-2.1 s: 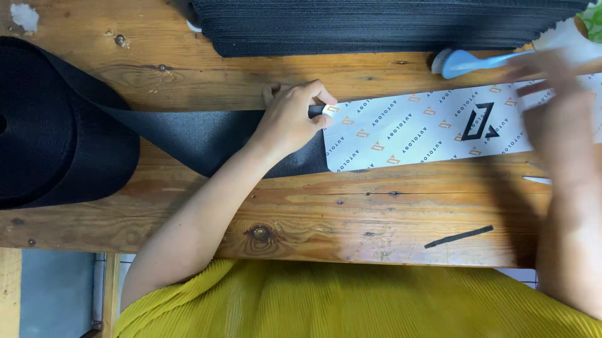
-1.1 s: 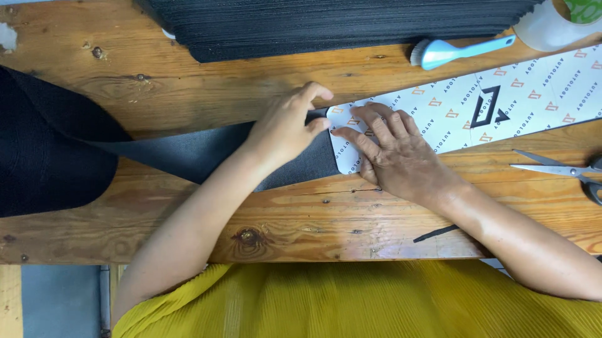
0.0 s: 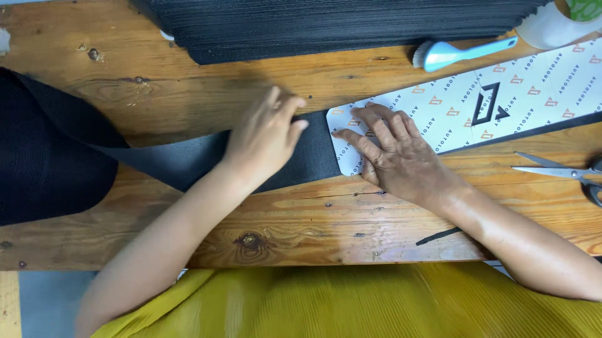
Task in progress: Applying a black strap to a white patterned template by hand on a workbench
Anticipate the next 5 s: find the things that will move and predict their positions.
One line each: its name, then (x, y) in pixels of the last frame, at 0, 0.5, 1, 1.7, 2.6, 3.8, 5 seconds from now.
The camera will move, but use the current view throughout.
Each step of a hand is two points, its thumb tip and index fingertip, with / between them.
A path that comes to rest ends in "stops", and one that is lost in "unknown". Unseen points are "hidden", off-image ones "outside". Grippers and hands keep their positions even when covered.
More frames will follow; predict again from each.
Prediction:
white patterned template: (484, 105) (490, 107) (420, 120) (402, 106) (422, 85) (387, 75) (379, 75)
black strap: (209, 160) (217, 160) (154, 141) (149, 127) (139, 75) (165, 78) (158, 77)
left hand: (301, 123)/(300, 109) (328, 127)/(328, 111) (270, 119)/(268, 105) (251, 109)/(246, 95) (246, 85)/(233, 78) (197, 74)/(182, 62) (191, 73)/(173, 65)
right hand: (364, 159)/(343, 133) (360, 162)/(348, 128) (451, 121)/(451, 97) (524, 98)/(569, 88) (566, 77)/(593, 64) (541, 74)/(541, 70) (539, 63)/(545, 73)

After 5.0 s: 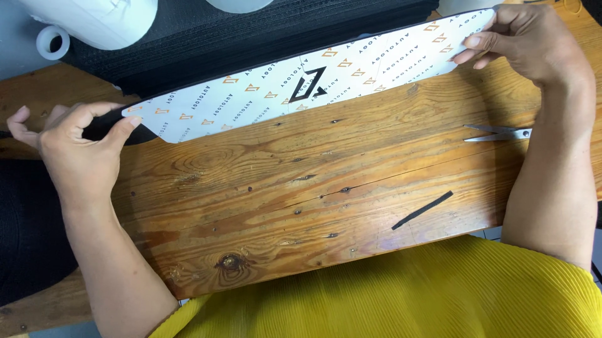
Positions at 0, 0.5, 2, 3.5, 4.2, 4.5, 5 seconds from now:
white patterned template: (310, 83) (308, 80) (301, 89) (300, 89) (299, 94) (298, 96) (296, 98)
black strap: (96, 129) (94, 128) (125, 141) (128, 142) stops
left hand: (141, 115)/(121, 113) (133, 113)/(116, 110) (122, 113)/(107, 108) (126, 111)/(111, 106) (129, 114)/(116, 111) (131, 114)/(118, 110) (123, 114)/(110, 104)
right hand: (465, 39)/(473, 47) (466, 43)/(466, 44) (459, 62)/(471, 58) (459, 63)/(464, 57) (458, 65)/(466, 64) (454, 69)/(466, 71) (453, 74)/(460, 74)

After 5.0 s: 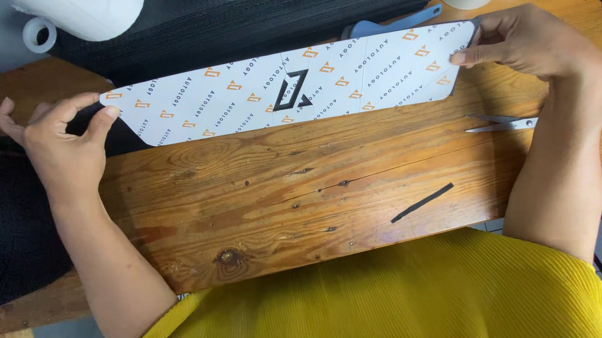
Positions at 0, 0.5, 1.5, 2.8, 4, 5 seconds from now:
white patterned template: (293, 88) (293, 88) (295, 90) (318, 86) (369, 99) (352, 98)
black strap: (119, 141) (119, 141) (124, 146) (142, 151) (106, 163) (94, 162)
left hand: (113, 107)/(99, 97) (115, 105)/(97, 97) (121, 106)/(113, 92) (148, 108)/(141, 93) (208, 125)/(208, 109) (194, 121)/(202, 116)
right hand: (455, 61)/(463, 61) (455, 60)/(467, 66) (456, 57)/(469, 63) (476, 42)/(488, 45) (526, 47)/(525, 38) (500, 47)/(523, 20)

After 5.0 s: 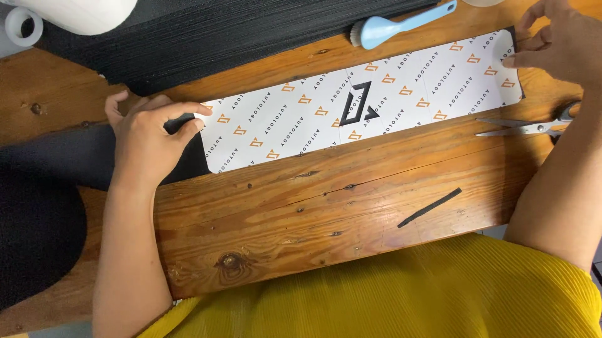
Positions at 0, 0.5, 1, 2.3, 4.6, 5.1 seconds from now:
white patterned template: (359, 103) (359, 103) (359, 103) (346, 104) (366, 118) (367, 117)
black strap: (89, 158) (92, 156) (91, 156) (77, 158) (90, 165) (89, 169)
left hand: (199, 119)/(208, 115) (201, 116)/(213, 115) (200, 117)/(212, 115) (187, 118)/(198, 115) (216, 132)/(215, 119) (215, 136)/(217, 119)
right hand: (503, 61)/(525, 36) (525, 37)/(506, 43) (508, 56)/(508, 49) (502, 60)/(506, 35) unknown

